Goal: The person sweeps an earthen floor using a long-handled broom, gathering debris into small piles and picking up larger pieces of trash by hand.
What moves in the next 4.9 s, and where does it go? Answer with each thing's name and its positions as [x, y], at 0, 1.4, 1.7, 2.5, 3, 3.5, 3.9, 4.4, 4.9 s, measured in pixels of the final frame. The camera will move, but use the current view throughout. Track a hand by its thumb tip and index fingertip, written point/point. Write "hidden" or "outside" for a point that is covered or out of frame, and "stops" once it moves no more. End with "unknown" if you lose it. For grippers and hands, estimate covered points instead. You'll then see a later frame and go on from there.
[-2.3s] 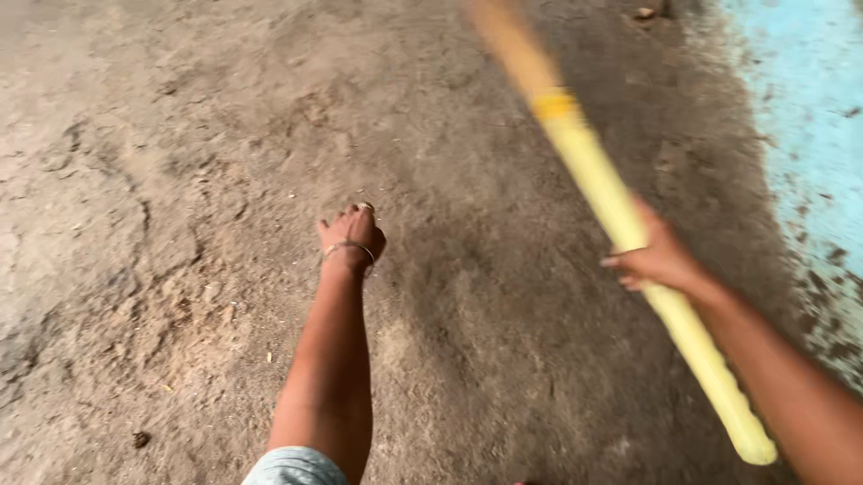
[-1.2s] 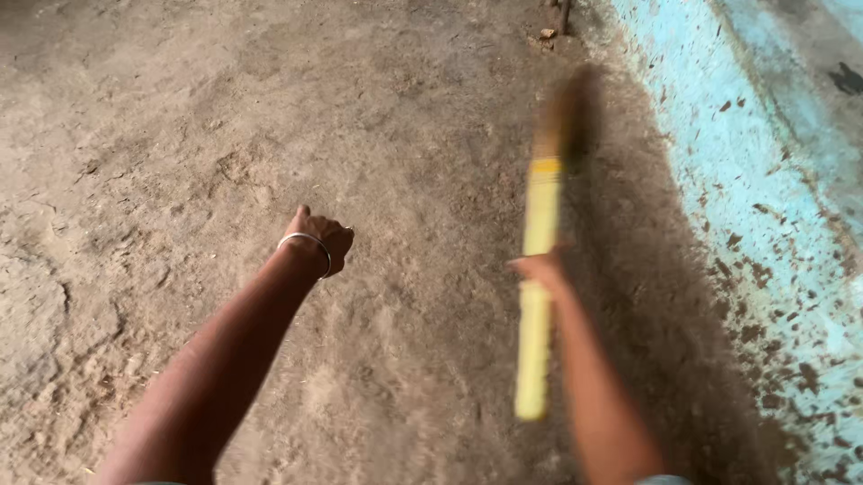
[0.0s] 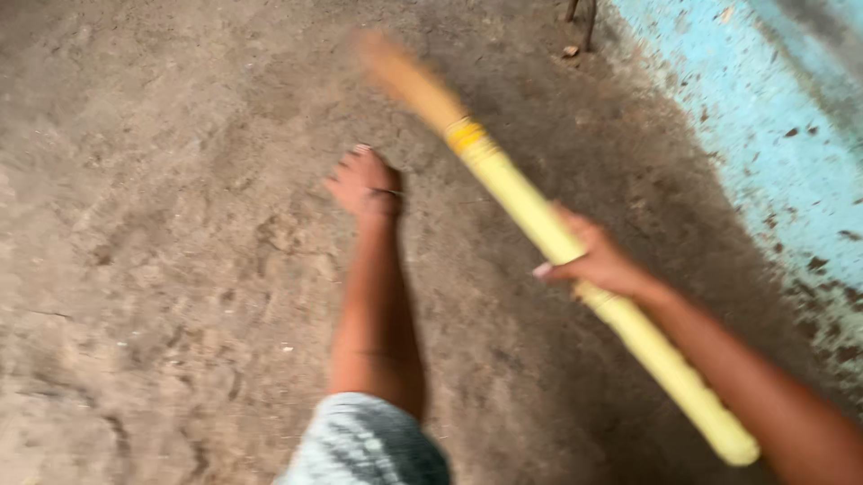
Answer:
grass broom with yellow handle: [533, 216] [432, 134] [501, 78] [544, 78] [401, 64] [516, 12] [432, 19] outside [416, 21]
left hand: [379, 167]/[364, 156] [330, 159]/[330, 141] [343, 142]/[338, 122] [372, 60]/[374, 55] [373, 23]/[367, 14] [356, 7]/outside [349, 31]/[349, 23] [338, 45]/[338, 31] [358, 25]/[359, 18]
right hand: [536, 272]/[546, 197] [453, 174]/[446, 136] [501, 122]/[505, 83] [537, 121]/[557, 82] [434, 104]/[419, 55] [493, 43]/[511, 18] [441, 49]/[441, 13] [486, 9]/outside [439, 52]/[433, 19]

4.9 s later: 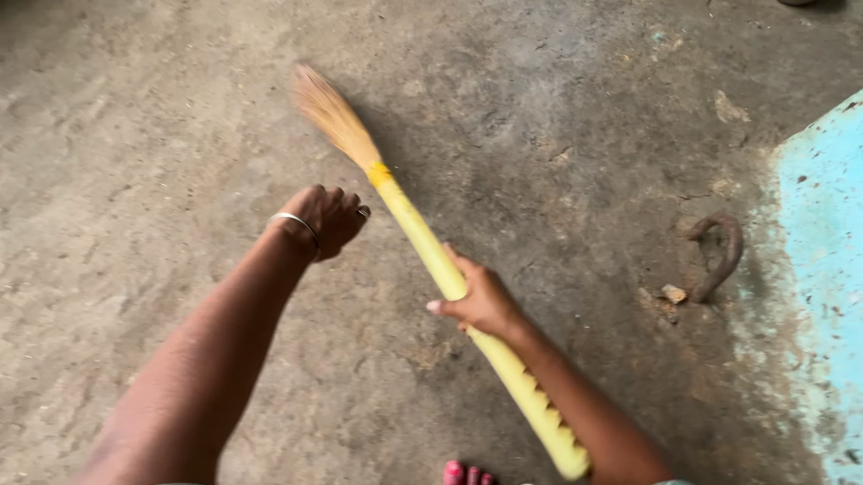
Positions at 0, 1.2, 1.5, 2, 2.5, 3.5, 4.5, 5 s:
grass broom with yellow handle: [425, 245] [725, 219] [594, 201] [664, 214] [526, 201] [603, 135] [647, 158] [647, 170]
left hand: [340, 228]/[350, 213] [464, 142]/[471, 137] [452, 146]/[459, 140] [418, 170]/[427, 157] [418, 199]/[422, 175] [410, 161]/[424, 139] [514, 105]/[518, 98] [587, 101]/[596, 97]
right hand: [437, 308]/[455, 243] [673, 232]/[724, 208] [573, 222]/[609, 184] [612, 228]/[659, 196] [525, 244]/[543, 190] [592, 162]/[615, 116] [611, 189]/[655, 180] [623, 190]/[659, 184]

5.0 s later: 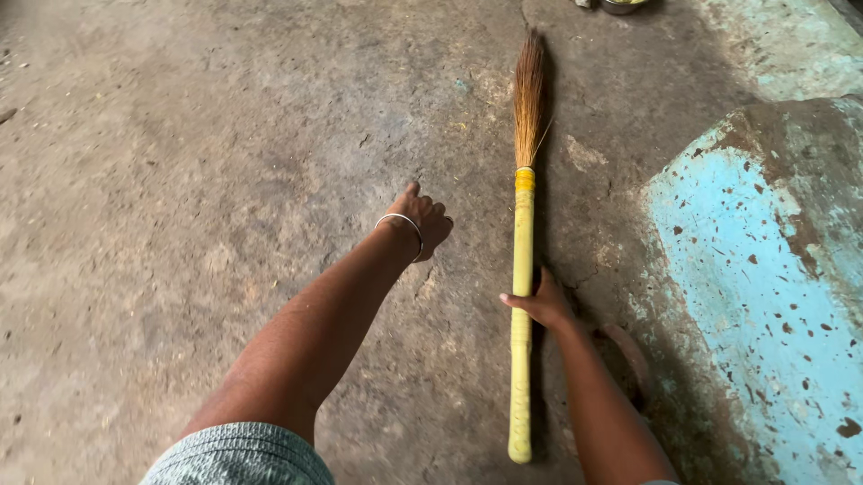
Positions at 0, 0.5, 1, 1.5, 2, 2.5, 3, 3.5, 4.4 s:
grass broom with yellow handle: [523, 236] [520, 229] [519, 211] stops
small tangle of teal thread: [462, 85] [462, 85] [462, 85] [462, 85] [462, 85] [448, 121] [429, 166] [343, 119] [331, 127]
left hand: [418, 246]/[429, 231] [329, 190]/[337, 180] [335, 147]/[345, 135] [258, 180]/[262, 169] [304, 187]/[288, 140] [306, 187]/[289, 143] [304, 194]/[289, 149] [331, 145]/[343, 123] [326, 139]/[327, 142]
right hand: [503, 299]/[538, 266] [489, 296]/[523, 235] [427, 205]/[420, 152] [446, 134]/[447, 112] [484, 107]/[485, 93] [475, 91]/[467, 86] [431, 161]/[431, 161] [348, 112]/[344, 115] [328, 110]/[329, 111]

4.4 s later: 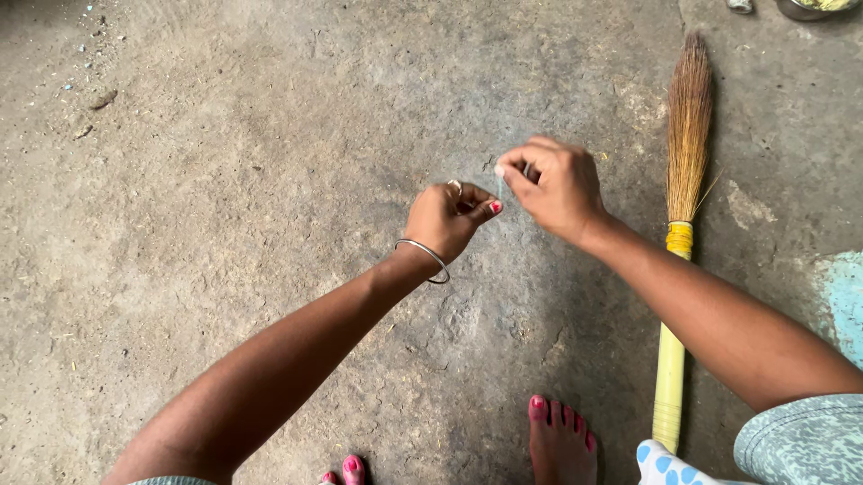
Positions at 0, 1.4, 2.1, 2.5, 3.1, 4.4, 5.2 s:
grass broom with yellow handle: [677, 263] [677, 263] [677, 263] [670, 266] [510, 246] [469, 280] [500, 333]
small tangle of teal thread: [500, 189] [508, 173] hidden hidden hidden hidden [54, 313]
left hand: [493, 204]/[490, 204] [498, 180]/[504, 168] [522, 171]/[500, 168] [487, 141]/[481, 143] [230, 166]/[227, 164] [74, 226]/[23, 181] [152, 175]/[151, 130]
right hand: [501, 169]/[501, 170] [507, 185]/[503, 190] [602, 222]/[648, 197] [648, 279]/[675, 281] [530, 274]/[543, 246] [490, 308]/[499, 273] [536, 364]/[535, 332]

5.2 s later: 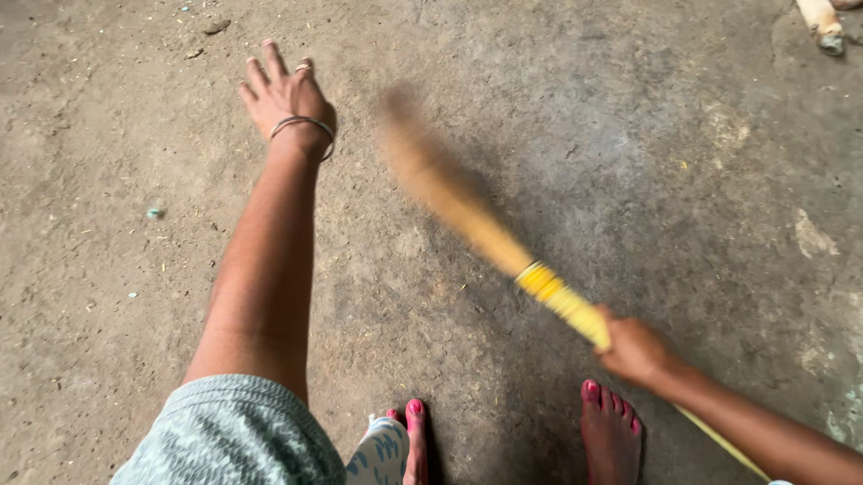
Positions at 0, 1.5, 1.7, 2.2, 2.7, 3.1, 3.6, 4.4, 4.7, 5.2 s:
grass broom with yellow handle: [573, 310] [655, 124] [579, 88] [558, 41] [521, 91] [573, 25] [582, 82] [591, 69] [452, 93] [530, 4]
left hand: [300, 96]/[305, 55] [385, 71]/[388, 47] [382, 75]/[380, 52] [384, 96]/[387, 70] [373, 79]/[375, 57] [408, 32]/[407, 15] [460, 54]/[464, 42] [416, 14]/[419, 5] [351, 14]/[352, 4] outside
right hand: [601, 346]/[603, 316] [631, 116]/[652, 111] [574, 120]/[586, 101] [558, 99]/[559, 49] [523, 134]/[527, 107] [550, 91]/[553, 50] [565, 136]/[576, 104] [583, 124]/[605, 74] [474, 147]/[456, 102] [551, 74]/[552, 18]

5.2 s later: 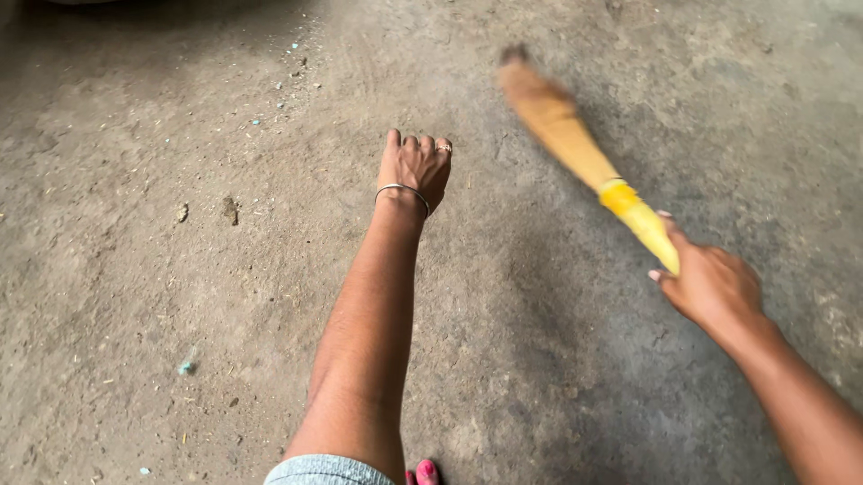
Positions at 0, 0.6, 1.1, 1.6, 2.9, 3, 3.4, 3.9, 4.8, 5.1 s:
grass broom with yellow handle: [653, 236] [584, 116] [565, 117] [537, 100] [491, 57] [452, 82] [473, 36] [389, 102] [459, 132] [523, 101]
left hand: [433, 163]/[432, 146] [426, 99]/[423, 74] [396, 159]/[397, 134] [343, 211]/[319, 177] [344, 230]/[321, 193] [343, 231]/[321, 199] [344, 227]/[320, 189] [347, 230]/[320, 191] [338, 229]/[308, 192] [287, 232]/[287, 224]
right hand: [653, 279]/[660, 217] [585, 161]/[594, 91] [565, 151]/[583, 111] [547, 127]/[541, 86] [498, 85]/[497, 42] [475, 105]/[458, 66] [478, 65]/[470, 22] [421, 113]/[384, 88] [494, 151]/[471, 124] [538, 134]/[523, 84]

